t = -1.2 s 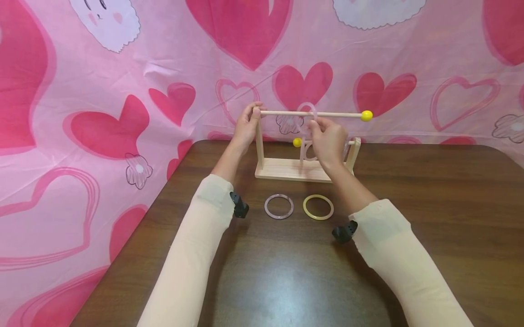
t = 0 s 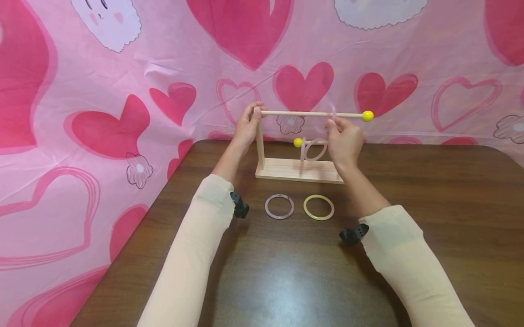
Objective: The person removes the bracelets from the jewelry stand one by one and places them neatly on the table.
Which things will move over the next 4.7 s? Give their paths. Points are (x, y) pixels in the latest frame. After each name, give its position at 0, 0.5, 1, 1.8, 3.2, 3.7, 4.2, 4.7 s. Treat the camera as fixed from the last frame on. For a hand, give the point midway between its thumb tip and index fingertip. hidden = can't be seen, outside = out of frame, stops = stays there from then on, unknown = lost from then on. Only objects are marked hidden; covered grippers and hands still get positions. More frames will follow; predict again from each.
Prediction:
translucent lilac bracelet: (332, 119) (339, 117) (347, 115) (363, 115) (379, 134) (377, 144) (380, 151) (377, 162)
right hand: (331, 118) (340, 117) (351, 115) (368, 113) (398, 132) (392, 141) (396, 151) (392, 162)

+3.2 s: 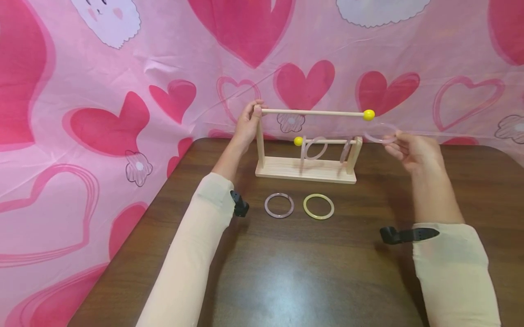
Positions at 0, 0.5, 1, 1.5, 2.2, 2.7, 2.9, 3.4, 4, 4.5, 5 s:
translucent lilac bracelet: (380, 134) (378, 144) (381, 151) (378, 161) (373, 176) (371, 178) (371, 180) (366, 193) (364, 201) (360, 206) (359, 207)
right hand: (399, 131) (393, 141) (397, 151) (393, 162) (387, 177) (384, 180) (384, 181) (379, 191) (375, 198) (371, 201) (370, 202)

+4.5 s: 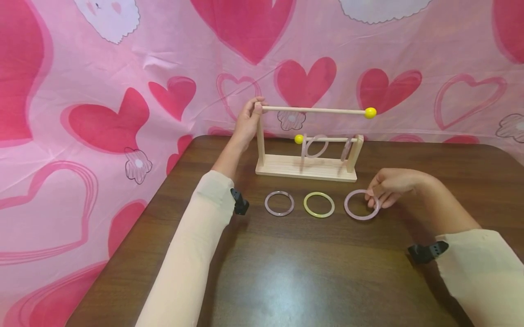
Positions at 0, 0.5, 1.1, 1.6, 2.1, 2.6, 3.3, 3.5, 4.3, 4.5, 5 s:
right hand: (372, 200) (370, 201) (371, 202) (374, 200) (374, 199) (364, 168) (345, 137) (333, 138) (305, 149) stops

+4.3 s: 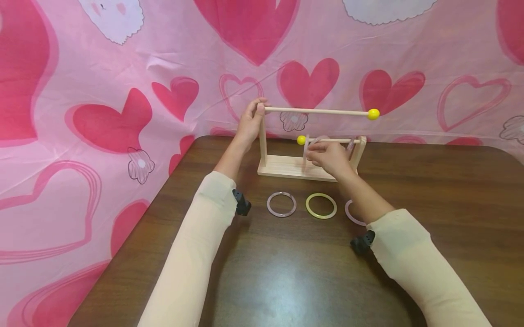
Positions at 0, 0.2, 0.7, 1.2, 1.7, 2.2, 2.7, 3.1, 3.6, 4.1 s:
pale pink bracelet: (305, 154) (305, 154) (305, 154) (304, 153) (303, 150) (301, 149) (304, 148) (309, 147) (323, 144) (335, 145)
right hand: (308, 150) (305, 151) (306, 151) (311, 148) (313, 147) (315, 147) (318, 147) (324, 147) (339, 144) (350, 144)

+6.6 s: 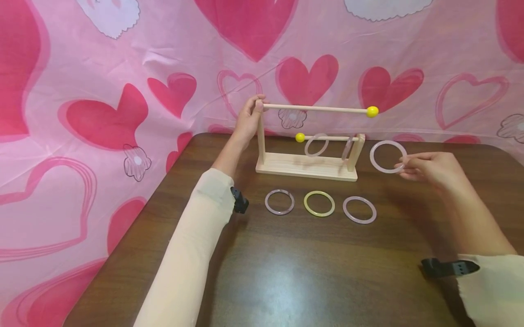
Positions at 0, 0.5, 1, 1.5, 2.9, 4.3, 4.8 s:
pale pink bracelet: (388, 157) (391, 171) (395, 193) (398, 206) (399, 212) stops
right hand: (405, 161) (410, 174) (412, 195) (417, 205) (419, 210) unknown

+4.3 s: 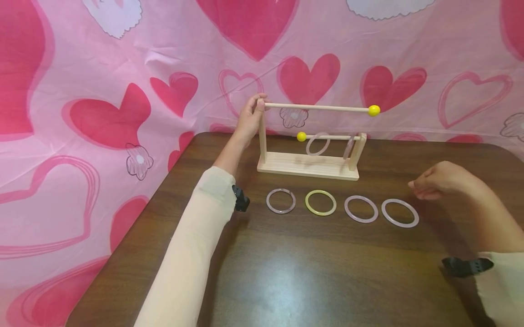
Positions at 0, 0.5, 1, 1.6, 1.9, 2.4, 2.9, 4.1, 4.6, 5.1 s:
translucent blush pink bracelet: (318, 144) (318, 144) (318, 144) (318, 144) (318, 144) (318, 144) (318, 144) (311, 148) (309, 143) (305, 139)

